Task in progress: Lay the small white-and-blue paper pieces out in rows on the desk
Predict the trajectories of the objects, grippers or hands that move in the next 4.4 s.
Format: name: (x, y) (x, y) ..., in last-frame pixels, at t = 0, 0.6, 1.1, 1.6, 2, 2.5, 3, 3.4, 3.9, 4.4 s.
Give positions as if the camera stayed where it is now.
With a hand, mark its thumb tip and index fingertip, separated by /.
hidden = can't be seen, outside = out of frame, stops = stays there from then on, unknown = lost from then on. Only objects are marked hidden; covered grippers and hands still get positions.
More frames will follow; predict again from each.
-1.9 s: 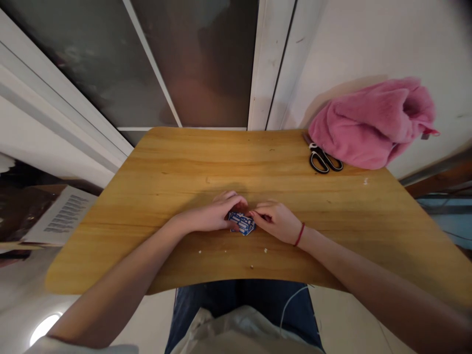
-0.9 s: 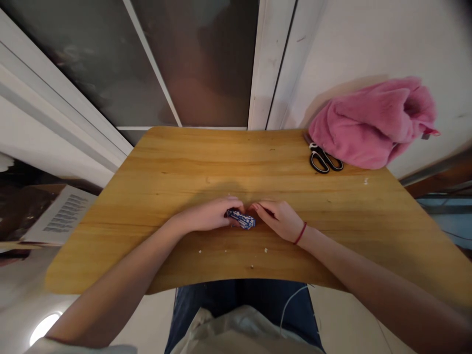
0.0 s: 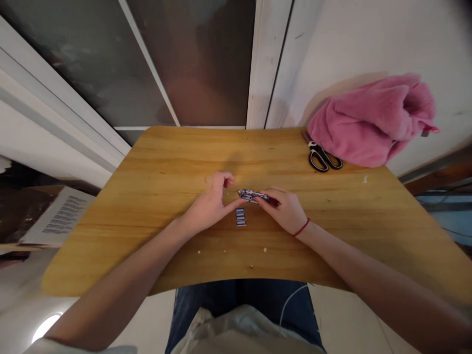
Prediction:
single white-and-blue paper piece: (240, 216) (241, 206) (233, 192) hidden hidden hidden hidden hidden hidden hidden
left hand: (243, 200)/(236, 183) (242, 208)/(243, 213) (239, 194)/(238, 196) (238, 195)/(234, 191) (240, 198)/(238, 186) (242, 199)/(241, 197) (244, 204)/(241, 202) (244, 206)/(244, 196) (239, 206)/(247, 187) (239, 205)/(244, 194)
right hand: (255, 199)/(256, 200) (258, 194)/(257, 196) (258, 195)/(257, 196) (257, 195)/(256, 196) (254, 200)/(254, 198) (253, 202)/(252, 201) (252, 205)/(250, 201) stops

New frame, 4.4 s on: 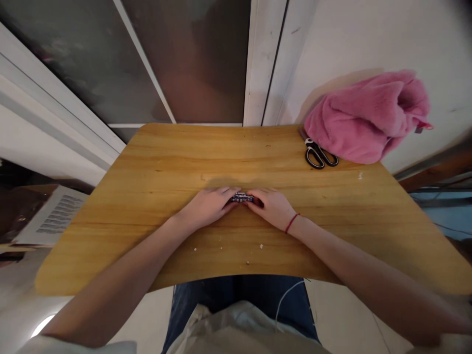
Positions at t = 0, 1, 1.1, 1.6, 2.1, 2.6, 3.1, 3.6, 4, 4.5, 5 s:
right hand: (247, 202)/(246, 200) (246, 202)/(246, 196) (246, 200)/(246, 193) (255, 194)/(252, 192) (258, 199)/(253, 191) (257, 203)/(247, 193) (252, 205)/(247, 193) (248, 205)/(247, 199) stops

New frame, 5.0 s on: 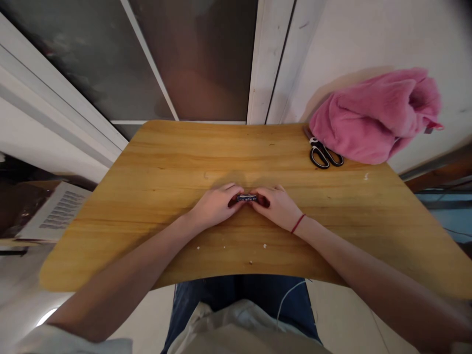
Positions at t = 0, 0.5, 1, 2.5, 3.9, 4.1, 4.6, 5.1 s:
stack of white-and-blue paper pieces: (247, 198) (247, 197) (247, 194) (250, 193) (248, 188) (249, 186) (260, 176) (249, 189)
left hand: (243, 201)/(243, 197) (244, 203)/(241, 199) (241, 197)/(245, 193) (247, 200)/(249, 188) (243, 193)/(245, 183) (238, 186)/(241, 178) (236, 184)/(236, 175) (247, 197)/(248, 187)
right hand: (252, 203)/(251, 200) (250, 201)/(250, 197) (251, 198)/(248, 194) (248, 201)/(249, 193) (253, 196)/(252, 187) (254, 195)/(252, 185) (262, 184)/(260, 175) (252, 196)/(251, 186)

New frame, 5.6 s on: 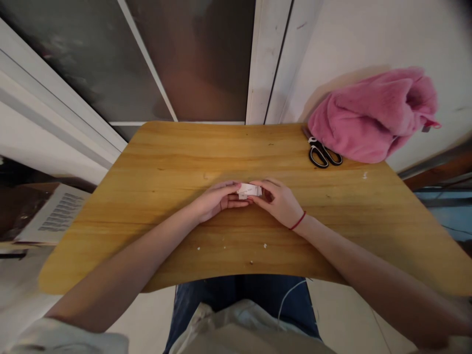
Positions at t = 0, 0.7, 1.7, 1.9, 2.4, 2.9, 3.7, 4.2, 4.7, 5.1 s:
right hand: (250, 197)/(249, 184) (252, 199)/(250, 188) (256, 195)/(255, 183) (259, 190)/(258, 179) (247, 205)/(248, 195) (247, 206)/(247, 199) (244, 208)/(246, 191) (250, 201)/(249, 187) (249, 204)/(248, 186) (251, 200)/(248, 190)

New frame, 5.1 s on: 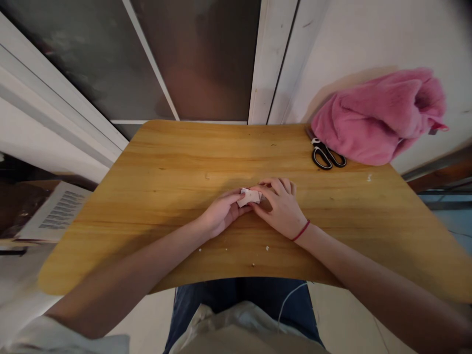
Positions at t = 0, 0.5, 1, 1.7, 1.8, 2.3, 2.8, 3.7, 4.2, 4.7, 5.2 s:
stack of white-and-blue paper pieces: (249, 197) (251, 200) (253, 196) (251, 197) (251, 197) (250, 198) (250, 196) (250, 194) (250, 192) (250, 189) (249, 187)
right hand: (254, 202)/(251, 191) (251, 205)/(246, 193) (255, 199)/(256, 190) (254, 202)/(252, 191) (254, 202)/(251, 189) (254, 202)/(248, 191) (254, 201)/(250, 188) (254, 198)/(257, 189) (262, 191)/(261, 184) (265, 187)/(265, 180) (269, 184)/(269, 176)

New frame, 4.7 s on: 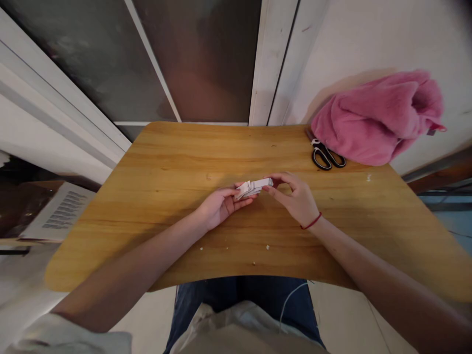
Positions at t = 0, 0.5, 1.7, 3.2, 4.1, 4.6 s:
stack of white-and-blue paper pieces: (250, 189) (250, 187) (251, 190) (248, 194) (254, 202) (253, 201)
left hand: (241, 192)/(248, 182) (239, 190)/(248, 183) (243, 198)/(254, 186) (245, 193)/(252, 188) (252, 199)/(257, 193) (249, 198)/(256, 191)
right hand: (265, 187)/(265, 180) (269, 184)/(269, 176) (269, 183)/(269, 175) (255, 205)/(248, 207) (251, 210)/(246, 186) (251, 209)/(247, 187)

